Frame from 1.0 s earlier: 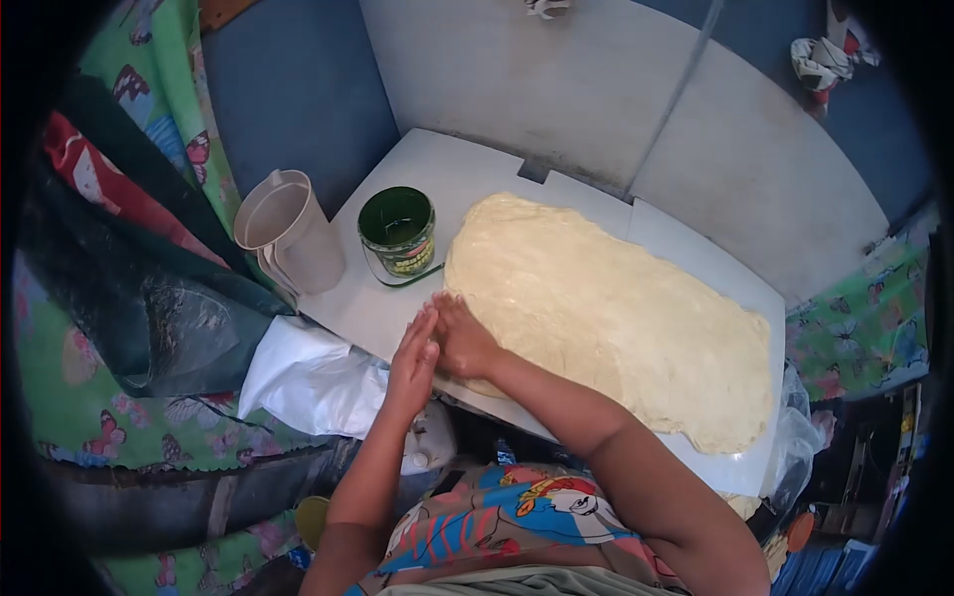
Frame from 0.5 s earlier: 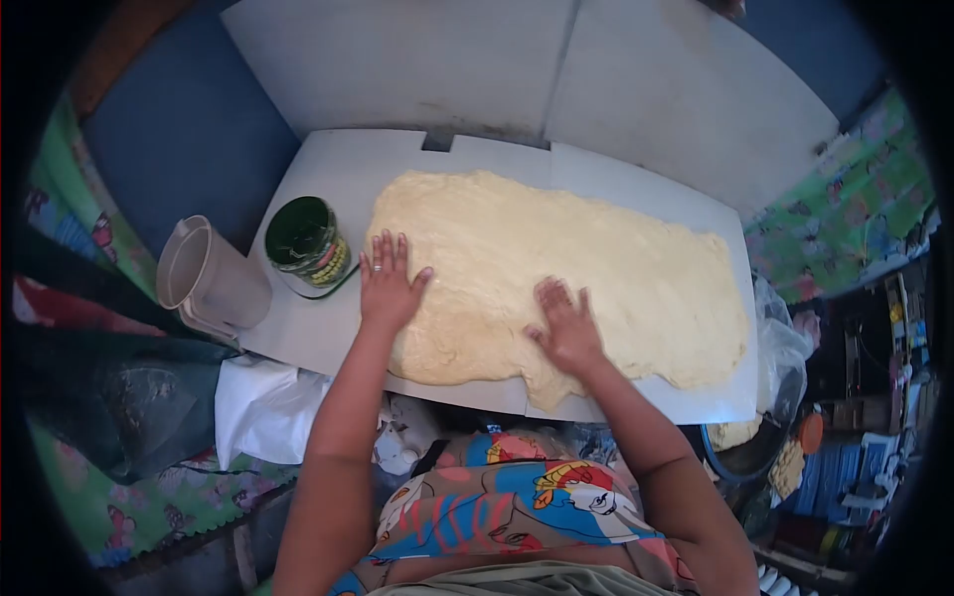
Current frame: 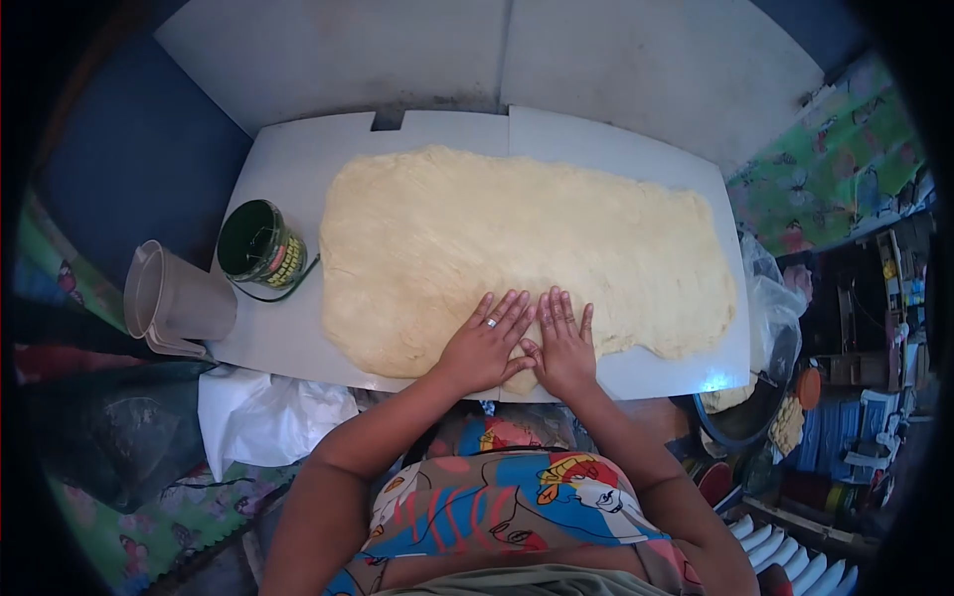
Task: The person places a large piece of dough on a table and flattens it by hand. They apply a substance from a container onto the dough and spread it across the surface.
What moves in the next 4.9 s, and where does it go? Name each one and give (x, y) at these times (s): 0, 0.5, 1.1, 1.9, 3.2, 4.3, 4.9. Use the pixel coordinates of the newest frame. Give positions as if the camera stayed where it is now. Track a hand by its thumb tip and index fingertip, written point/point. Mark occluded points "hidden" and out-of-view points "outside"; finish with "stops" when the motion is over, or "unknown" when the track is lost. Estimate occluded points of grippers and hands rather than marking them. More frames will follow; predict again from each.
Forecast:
large sheet of pale yellow dough: (522, 261) (534, 270) (528, 275) (578, 283) (663, 279) (645, 253) (620, 250)
left hand: (535, 363)/(532, 305) (499, 410)/(491, 352) (432, 335)/(407, 295) (513, 322)/(491, 271) (692, 386)/(707, 341) (719, 245)/(716, 217) (686, 211)/(663, 180)
right hand: (521, 342)/(544, 295) (543, 320)/(571, 278) (436, 401)/(425, 353) (587, 296)/(619, 270) (706, 327)/(719, 299) (727, 241)/(738, 224) (682, 194)/(686, 180)

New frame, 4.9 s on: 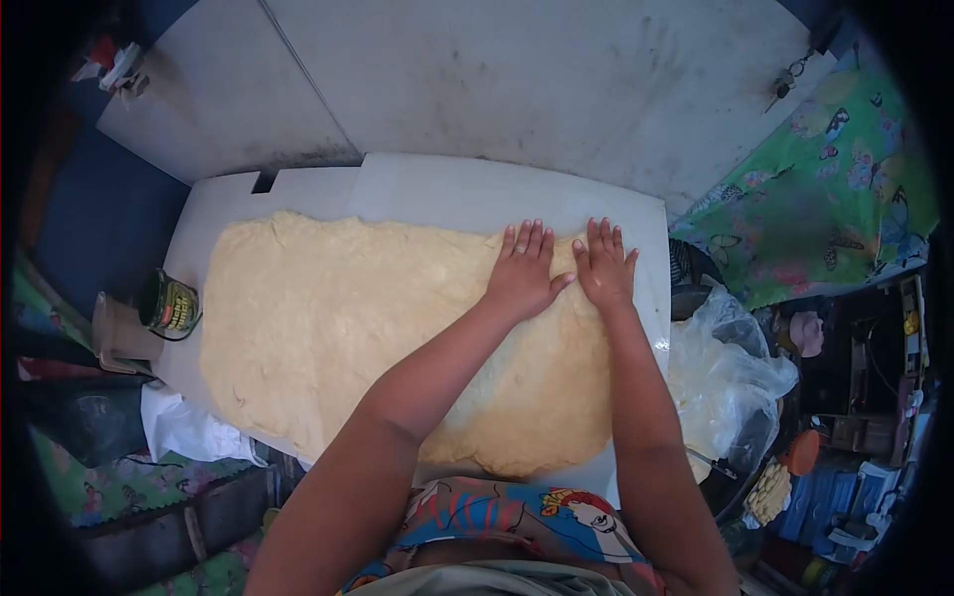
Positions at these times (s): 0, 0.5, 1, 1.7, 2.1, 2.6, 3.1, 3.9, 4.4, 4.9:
large sheet of pale yellow dough: (405, 340) (396, 338) (408, 341) (392, 337) (369, 333) (335, 322) (336, 326) (358, 340) (361, 344) (307, 383)
left hand: (571, 274)/(545, 229) (596, 221)/(585, 185) (445, 223)/(422, 190) (284, 215)/(254, 204) (380, 273)/(373, 232) (260, 232)/(253, 209) (240, 214)/(227, 195) (339, 413)/(317, 358) (468, 437)/(466, 377) (317, 396)/(298, 362)

